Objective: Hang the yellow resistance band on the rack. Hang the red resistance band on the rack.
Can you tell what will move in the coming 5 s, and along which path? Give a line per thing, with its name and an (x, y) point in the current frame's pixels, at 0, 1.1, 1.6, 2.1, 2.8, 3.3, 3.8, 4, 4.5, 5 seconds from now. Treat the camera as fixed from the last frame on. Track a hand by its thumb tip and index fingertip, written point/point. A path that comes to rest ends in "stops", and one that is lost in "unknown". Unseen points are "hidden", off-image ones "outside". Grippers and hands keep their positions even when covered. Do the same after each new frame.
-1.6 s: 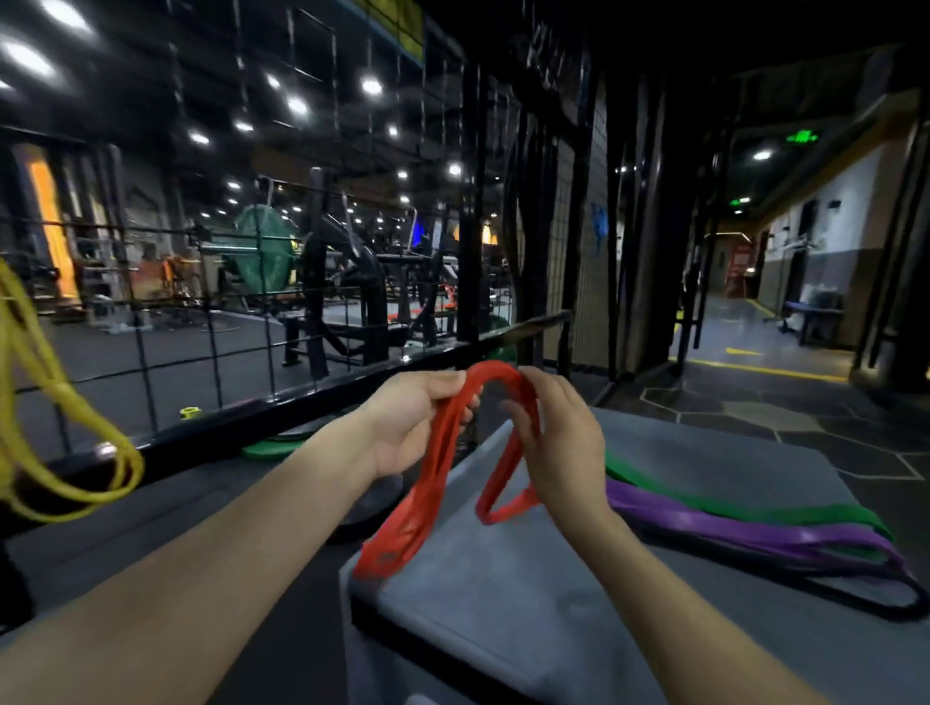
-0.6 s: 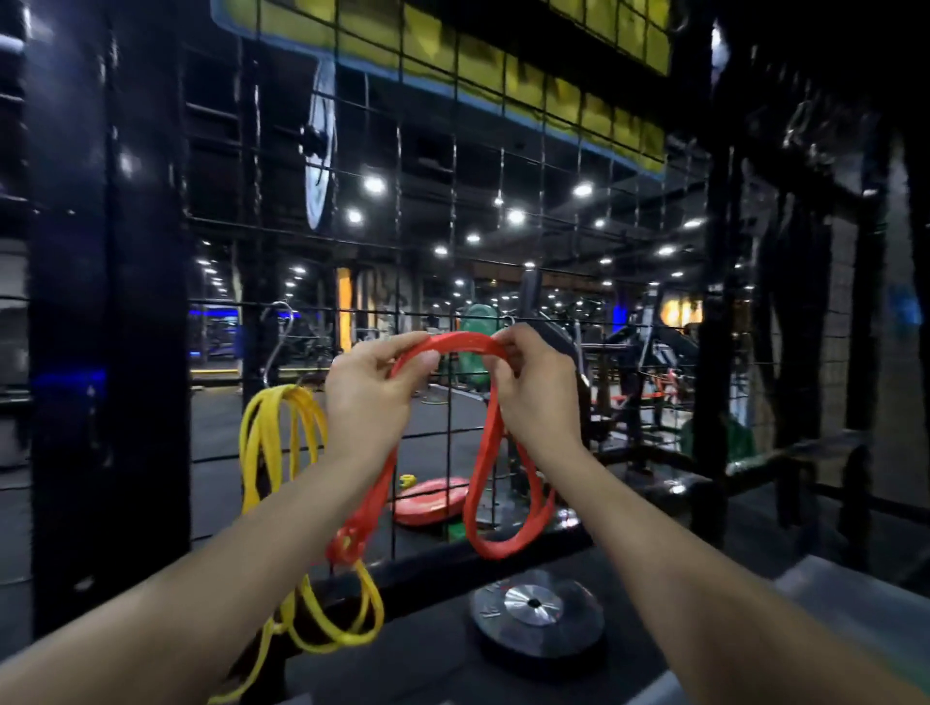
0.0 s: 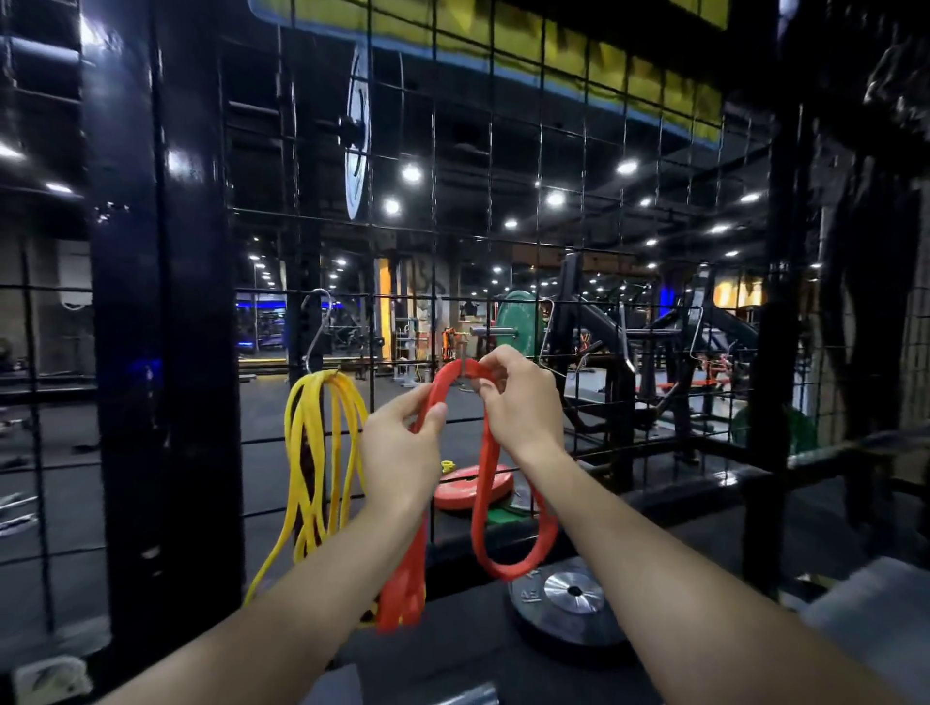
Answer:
red resistance band: (465, 368) (453, 371) (445, 379) stops
left hand: (439, 398)/(433, 378) (443, 453)/(406, 386) (563, 547)/(558, 485) outside/(823, 674) outside outside outside outside outside outside
right hand: (477, 378)/(475, 372) (504, 447)/(494, 412) (592, 514)/(594, 471) outside/(889, 699) outside outside outside outside outside outside

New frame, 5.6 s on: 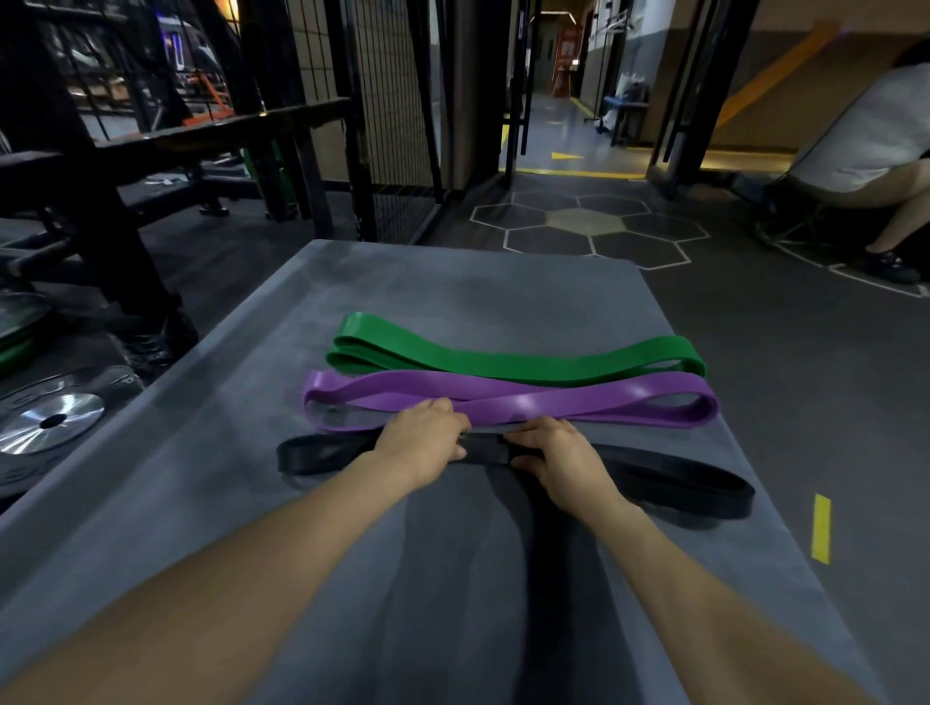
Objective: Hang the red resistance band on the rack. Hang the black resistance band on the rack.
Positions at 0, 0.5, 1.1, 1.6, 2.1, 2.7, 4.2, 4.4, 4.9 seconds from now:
black resistance band: (491, 449) (496, 457) outside hidden hidden hidden hidden hidden hidden
left hand: (467, 446)/(468, 424) (468, 450)/(466, 435) (60, 236)/(19, 220) unknown
right hand: (511, 455)/(503, 425) (543, 489)/(538, 471) (236, 272)/(232, 222) unknown

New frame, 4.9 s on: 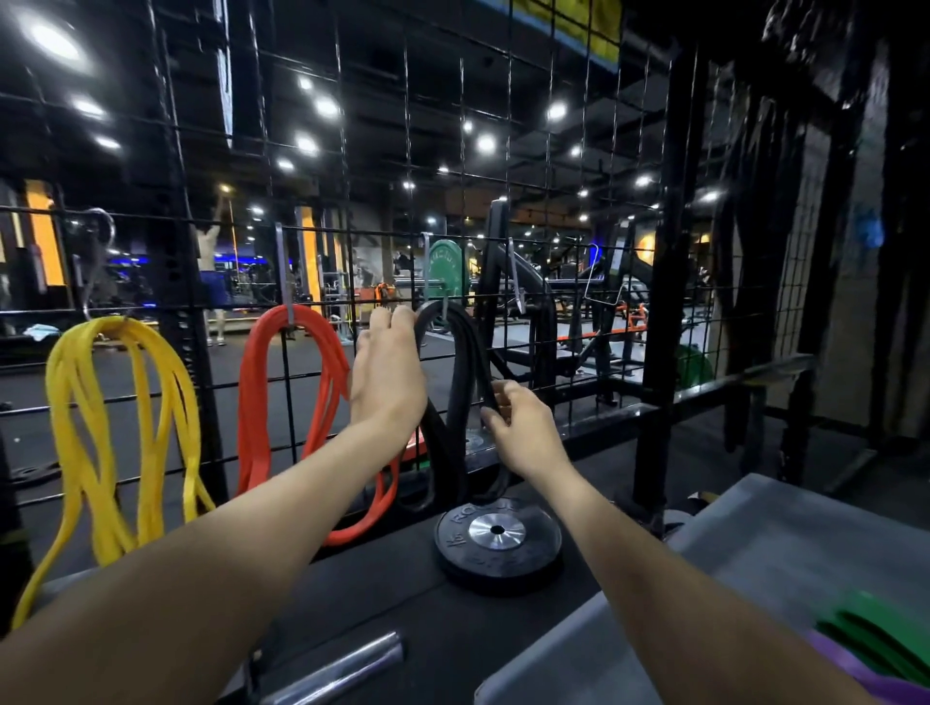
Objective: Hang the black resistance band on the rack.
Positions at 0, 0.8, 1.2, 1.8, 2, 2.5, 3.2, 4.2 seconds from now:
purple resistance band: (872, 677) (872, 677) (872, 677) outside outside outside outside outside
left hand: (401, 359)/(414, 319) (702, 561)/(693, 511) outside/(893, 684) (842, 697)/(835, 665) (829, 655)/(818, 651) (816, 650)/(779, 630) (813, 656)/(811, 648) outside/(920, 666)
right hand: (482, 409)/(480, 393) (746, 555)/(747, 516) outside outside outside outside outside outside

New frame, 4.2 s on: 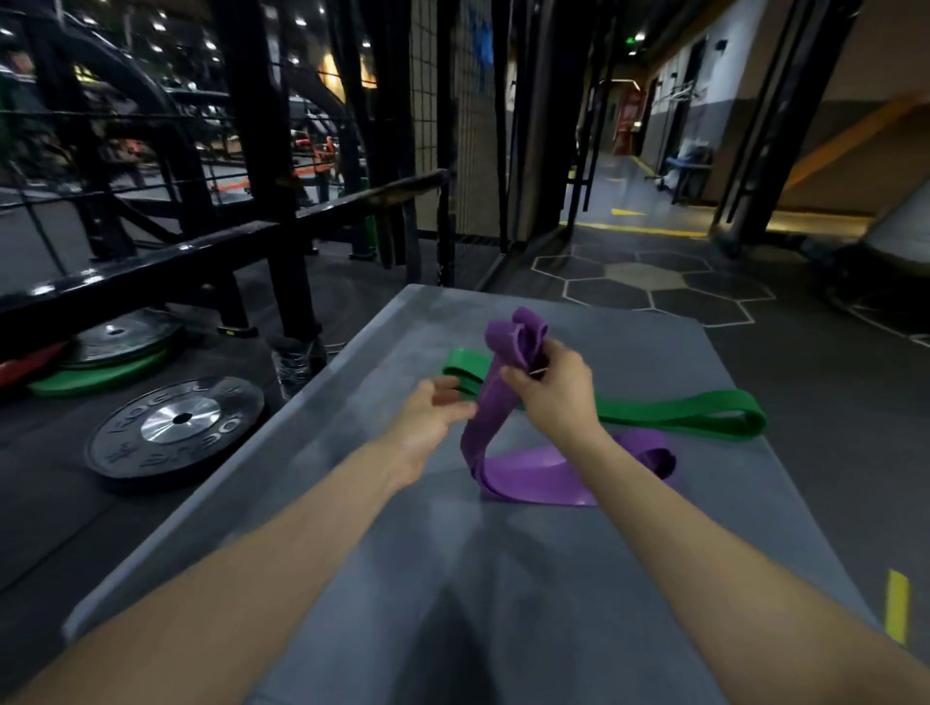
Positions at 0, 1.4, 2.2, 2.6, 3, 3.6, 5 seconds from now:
purple resistance band: (487, 443) (464, 336) (203, 231) (36, 88) outside outside outside
left hand: (472, 409)/(464, 385) (430, 356)/(431, 335) (280, 339)/(266, 278) (108, 183)/(64, 131) outside outside outside
right hand: (507, 371)/(513, 362) (554, 376)/(570, 399) (282, 235)/(289, 237) (213, 149)/(206, 104) (51, 3)/outside outside outside

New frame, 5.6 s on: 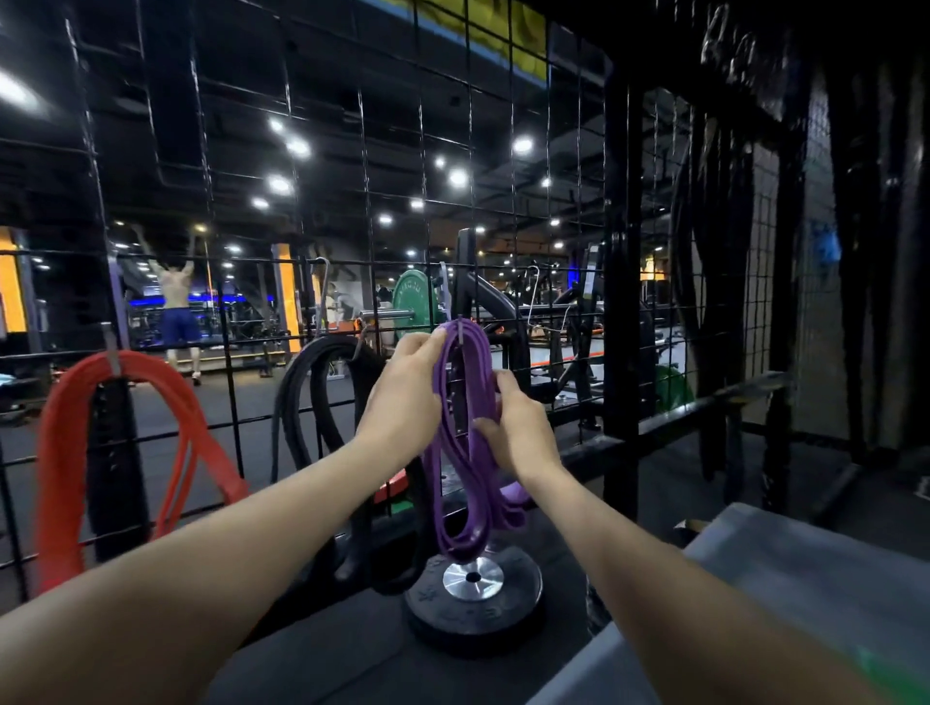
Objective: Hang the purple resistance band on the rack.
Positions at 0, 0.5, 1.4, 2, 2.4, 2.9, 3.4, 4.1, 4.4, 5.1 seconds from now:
green resistance band: (894, 679) (894, 679) (894, 679) outside outside outside outside outside outside outside
left hand: (424, 389)/(441, 315) (517, 494)/(527, 421) outside/(825, 687) (883, 692)/(810, 680) (861, 686)/(830, 674) (651, 688)/(638, 684) (756, 656)/(720, 641) outside outside outside
right hand: (489, 399)/(472, 386) (554, 494)/(577, 431) outside outside outside outside outside outside outside outside

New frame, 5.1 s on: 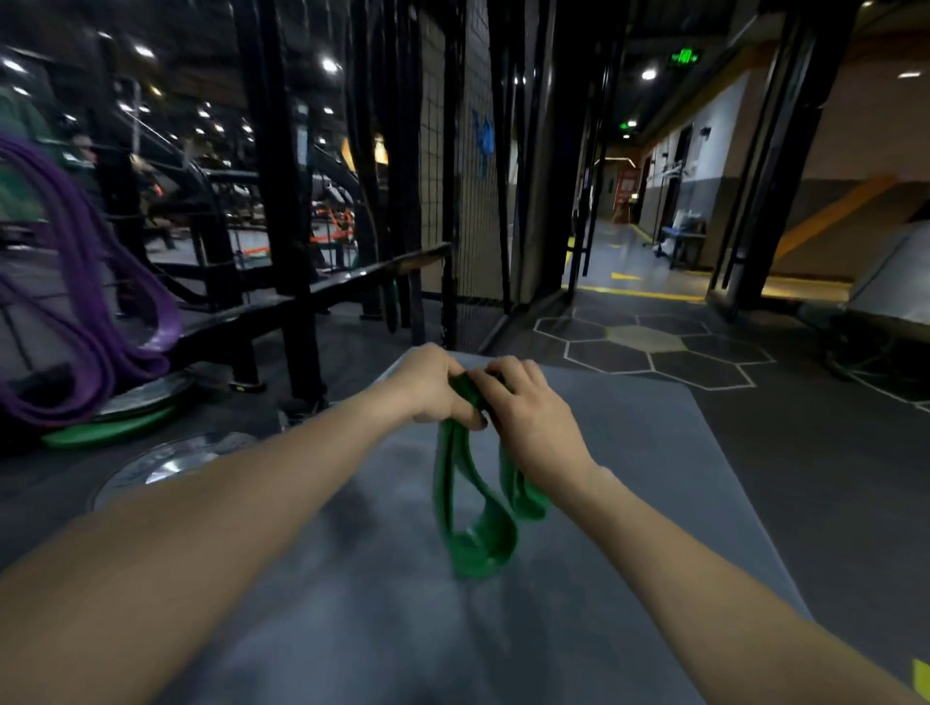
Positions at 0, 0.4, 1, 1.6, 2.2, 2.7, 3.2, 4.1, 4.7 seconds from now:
green resistance band: (468, 390) (350, 327) (276, 252) (238, 225) (211, 122) (181, 102) (168, 112) (180, 147) (177, 145)
left hand: (485, 424)/(469, 409) (375, 388)/(357, 340) (281, 275)/(259, 230) (241, 259)/(227, 239) (193, 144)/(191, 150) (149, 100)/(147, 84) (144, 119)/(136, 108) (161, 199)/(139, 153) (137, 210)/(134, 156)
right hand: (493, 415)/(477, 381) (393, 336)/(379, 297) (347, 301)/(346, 240) (293, 239)/(308, 233) (246, 143)/(250, 137) (204, 116)/(188, 103) (192, 128)/(188, 117) (228, 232)/(221, 166) (224, 250)/(213, 202)

